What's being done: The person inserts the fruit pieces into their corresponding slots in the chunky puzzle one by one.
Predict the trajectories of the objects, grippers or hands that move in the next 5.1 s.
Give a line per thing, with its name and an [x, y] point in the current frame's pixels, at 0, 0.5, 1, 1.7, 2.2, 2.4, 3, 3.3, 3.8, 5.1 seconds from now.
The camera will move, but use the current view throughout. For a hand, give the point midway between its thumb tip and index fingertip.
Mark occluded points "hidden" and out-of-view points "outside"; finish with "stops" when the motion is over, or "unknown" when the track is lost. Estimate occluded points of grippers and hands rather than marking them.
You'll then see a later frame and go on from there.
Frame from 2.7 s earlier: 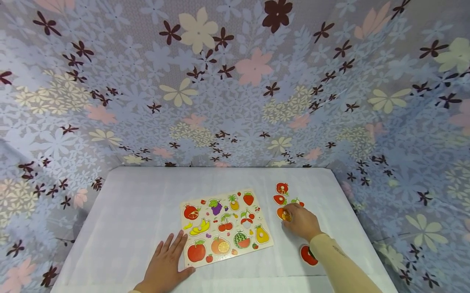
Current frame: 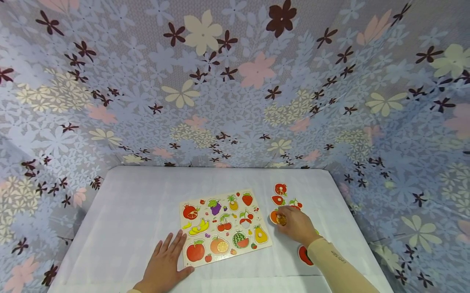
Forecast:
orange fruit puzzle piece: [278, 217] [264, 220] [243, 227] [221, 241] [219, 243] stops
right hand: [282, 218] [268, 221] [248, 228] [228, 241] [225, 243] [224, 245] [224, 245] [224, 246] [223, 246] [240, 238]

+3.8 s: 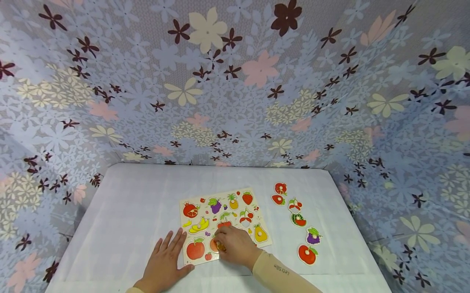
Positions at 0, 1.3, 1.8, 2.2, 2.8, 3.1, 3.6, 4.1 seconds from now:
right hand: [224, 244] [240, 237] [281, 225] [297, 221] [301, 221] [300, 224] [297, 226] [295, 226]

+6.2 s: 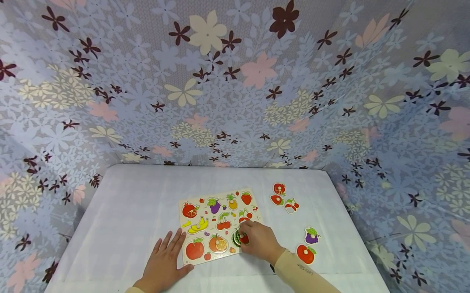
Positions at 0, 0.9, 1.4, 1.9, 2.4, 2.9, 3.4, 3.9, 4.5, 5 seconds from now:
right hand: [247, 239] [243, 240] [243, 240] [243, 240] [243, 239] [244, 237] [268, 238] [296, 248] [308, 256] [308, 256]

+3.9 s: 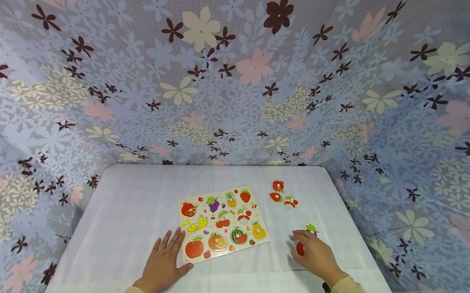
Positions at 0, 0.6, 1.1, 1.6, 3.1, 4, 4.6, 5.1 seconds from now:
red apple puzzle piece: [301, 249] [304, 250] [304, 250] [301, 247] [220, 240] [194, 247] stops
right hand: [295, 245] [307, 252] [307, 253] [304, 249] [227, 240] [201, 246] stops

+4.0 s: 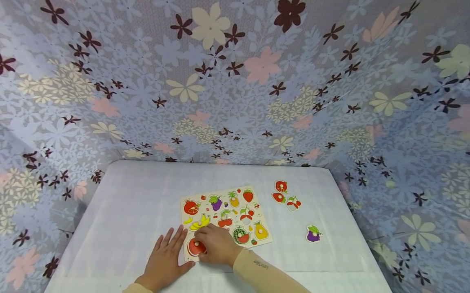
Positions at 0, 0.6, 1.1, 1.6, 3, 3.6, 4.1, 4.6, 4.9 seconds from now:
right hand: [204, 245] [202, 246] [201, 247] [201, 247] [206, 243] [231, 237] [252, 235] [279, 235] [300, 235]

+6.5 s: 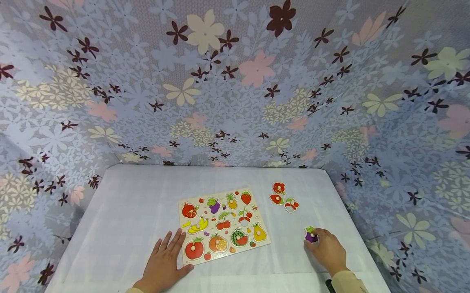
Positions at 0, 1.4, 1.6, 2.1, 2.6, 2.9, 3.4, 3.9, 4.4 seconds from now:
purple grape puzzle piece: [311, 235] [296, 223] [288, 219] [264, 214] [247, 209] [235, 207] [222, 205] [215, 205] [212, 205]
right hand: [314, 237] [299, 225] [291, 222] [269, 216] [251, 213] [240, 209] [228, 207] [221, 208] [218, 208]

